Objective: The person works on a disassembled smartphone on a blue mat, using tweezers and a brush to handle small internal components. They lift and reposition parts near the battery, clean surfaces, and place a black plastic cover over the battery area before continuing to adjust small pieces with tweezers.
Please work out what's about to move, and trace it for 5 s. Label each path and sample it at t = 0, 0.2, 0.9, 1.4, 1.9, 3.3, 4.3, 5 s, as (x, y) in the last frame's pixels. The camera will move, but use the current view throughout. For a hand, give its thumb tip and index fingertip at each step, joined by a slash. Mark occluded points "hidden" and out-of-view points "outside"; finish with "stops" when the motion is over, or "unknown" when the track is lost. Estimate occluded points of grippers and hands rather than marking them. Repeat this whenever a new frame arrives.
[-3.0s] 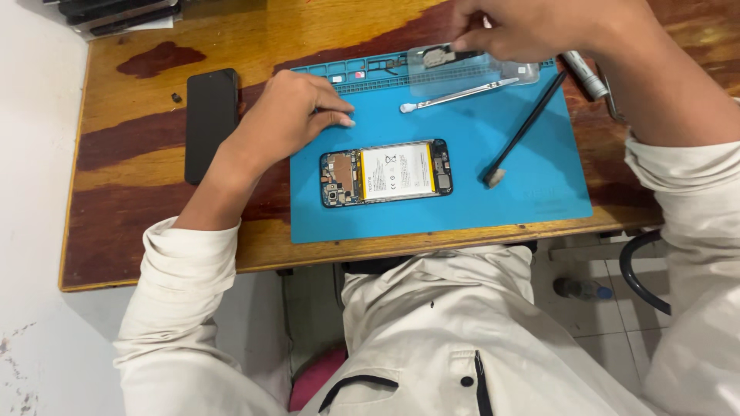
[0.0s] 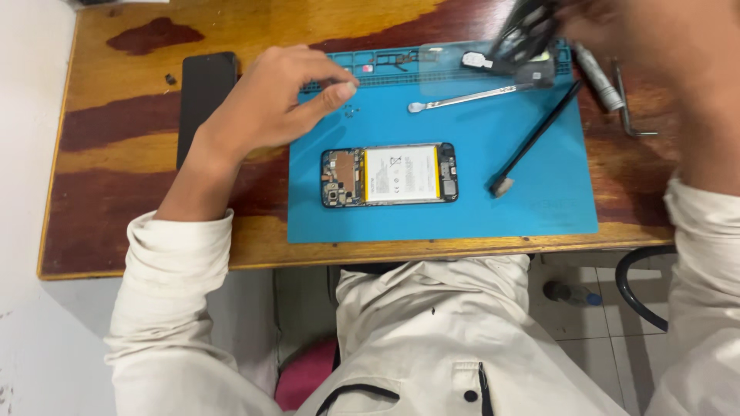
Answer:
black cleaning brush: (536, 136) (536, 136) (423, 145) (409, 160) (410, 161) (375, 144) (376, 165) (383, 142)
black plastic inner phone cover frame: (526, 32) (480, 88) (465, 68) stops
left hand: (352, 93)/(350, 85) (353, 97)/(352, 86) (361, 99)/(355, 87) (368, 108)/(361, 87) (348, 160)/(324, 48) (347, 148)/(319, 43) (404, 101)/(412, 21) (371, 149)/(381, 27)
right hand: (549, 38)/(555, 20) (501, 64)/(502, 39) (456, 139)/(444, 128) (435, 158)/(429, 146) (435, 156)/(427, 148) (401, 150)/(401, 142) (394, 168)/(390, 158) (399, 154)/(397, 142)

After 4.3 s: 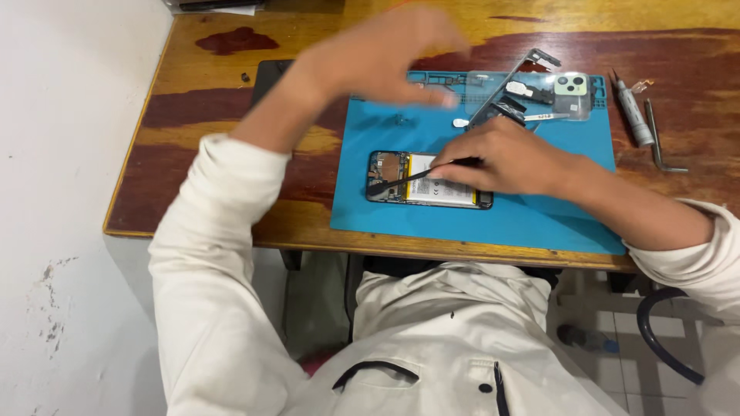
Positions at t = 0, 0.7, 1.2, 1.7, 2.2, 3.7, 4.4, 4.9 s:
black cleaning brush: (425, 173) (431, 156) (464, 177) (517, 169) (513, 178) (476, 141) (454, 177) (454, 158)
left hand: (452, 122)/(468, 55) (413, 164)/(436, 58) (422, 164)/(442, 61) (445, 228)/(488, 163) (438, 233)/(466, 189) (405, 140)/(383, 100) (385, 162)/(391, 82) (372, 163)/(393, 71)
right hand: (434, 182)/(431, 173) (439, 171)/(439, 160) (485, 173)/(487, 172) (530, 172)/(532, 169) (530, 174)/(536, 171) (495, 150)/(488, 144) (468, 179)/(468, 175) (471, 167)/(475, 162)

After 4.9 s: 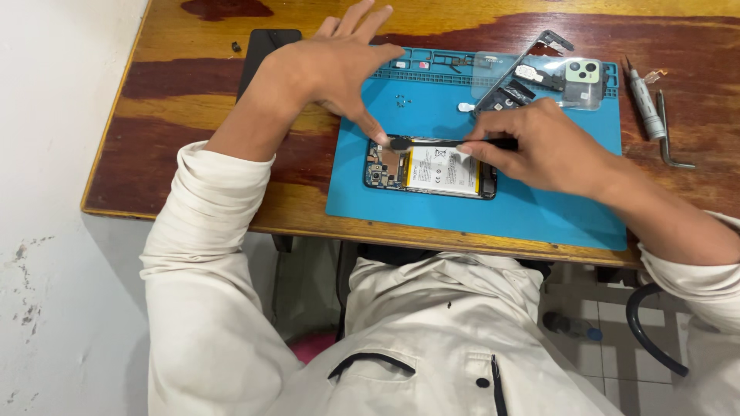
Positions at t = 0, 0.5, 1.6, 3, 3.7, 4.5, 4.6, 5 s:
black cleaning brush: (456, 143) (453, 138) (445, 142) (484, 105) (446, 143) (434, 151) (425, 165) (515, 116)
left hand: (369, 145)/(395, 48) (362, 135)/(389, 40) (368, 144)/(396, 39) (385, 160)/(413, 61) (376, 83)/(375, 73) (392, 115)/(390, 66) (391, 119)/(389, 72) (405, 137)/(403, 104)
right hand: (473, 154)/(477, 148) (458, 148)/(464, 143) (455, 154)/(461, 147) (497, 113)/(506, 103) (454, 157)/(460, 149) (440, 165)/(444, 158) (436, 174)/(440, 169) (526, 128)/(526, 120)

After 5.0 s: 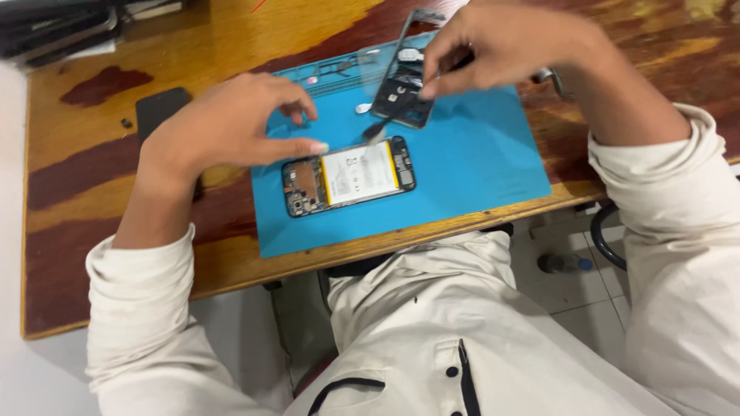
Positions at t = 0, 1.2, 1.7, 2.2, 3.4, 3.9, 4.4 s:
black cleaning brush: (407, 102) (453, 109) stops
black plastic inner phone cover frame: (409, 76) (409, 70) (391, 64) (373, 57) (292, 128) (332, 169) (339, 173)
left hand: (317, 154)/(306, 121) (291, 94)/(284, 85) (319, 100)/(306, 83) (343, 54)/(347, 34) (260, 134)/(292, 96) (294, 162)/(322, 135) (303, 165)/(331, 128)
right hand: (429, 106)/(428, 97) (399, 7)/outside unknown

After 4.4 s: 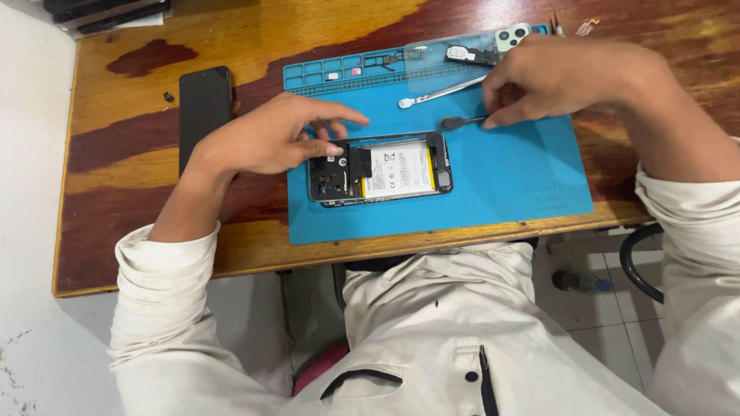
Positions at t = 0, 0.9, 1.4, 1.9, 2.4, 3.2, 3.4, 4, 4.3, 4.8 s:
black cleaning brush: (497, 117) (539, 106) stops
black plastic inner phone cover frame: (372, 166) (378, 169) (382, 166) stops
bent metal tweezers: (614, 81) (614, 81) (636, 68) (423, 205) hidden hidden hidden hidden hidden hidden
left hand: (338, 155)/(369, 120) (342, 195)/(366, 137) (335, 213)/(373, 139) (339, 209)/(375, 139) (340, 212)/(376, 139) (341, 214)/(377, 142) (345, 215)/(379, 140) (382, 207)/(394, 137) (387, 200)/(395, 132) (378, 217)/(396, 140)
right hand: (487, 132)/(497, 116) (595, 52)/(614, 34) (583, 57)/(609, 40) (462, 199)/(450, 184) (449, 212)/(420, 191) (450, 216)/(415, 192) (448, 215)/(415, 191) (441, 212)/(409, 188) (434, 211)/(409, 189) (430, 211)/(408, 193)

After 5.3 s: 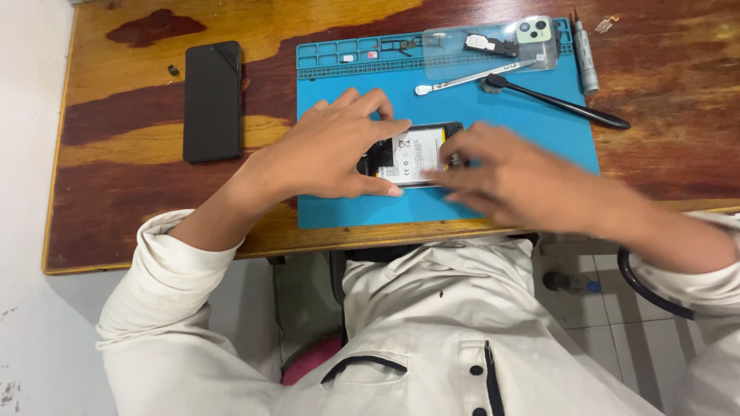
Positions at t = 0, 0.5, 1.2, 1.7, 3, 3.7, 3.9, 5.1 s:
left hand: (392, 201)/(405, 129) (388, 205)/(402, 128) (396, 197)/(406, 126) (392, 194)/(415, 126) (381, 195)/(371, 111) (334, 203)/(338, 133) (337, 205)/(338, 124) (352, 191)/(346, 119)
right hand: (456, 203)/(427, 170) (471, 195)/(462, 184) (485, 199)/(448, 187) (493, 215)/(447, 185) (462, 193)/(457, 154) (461, 194)/(457, 149) (460, 192)/(455, 146) (450, 190)/(408, 106)

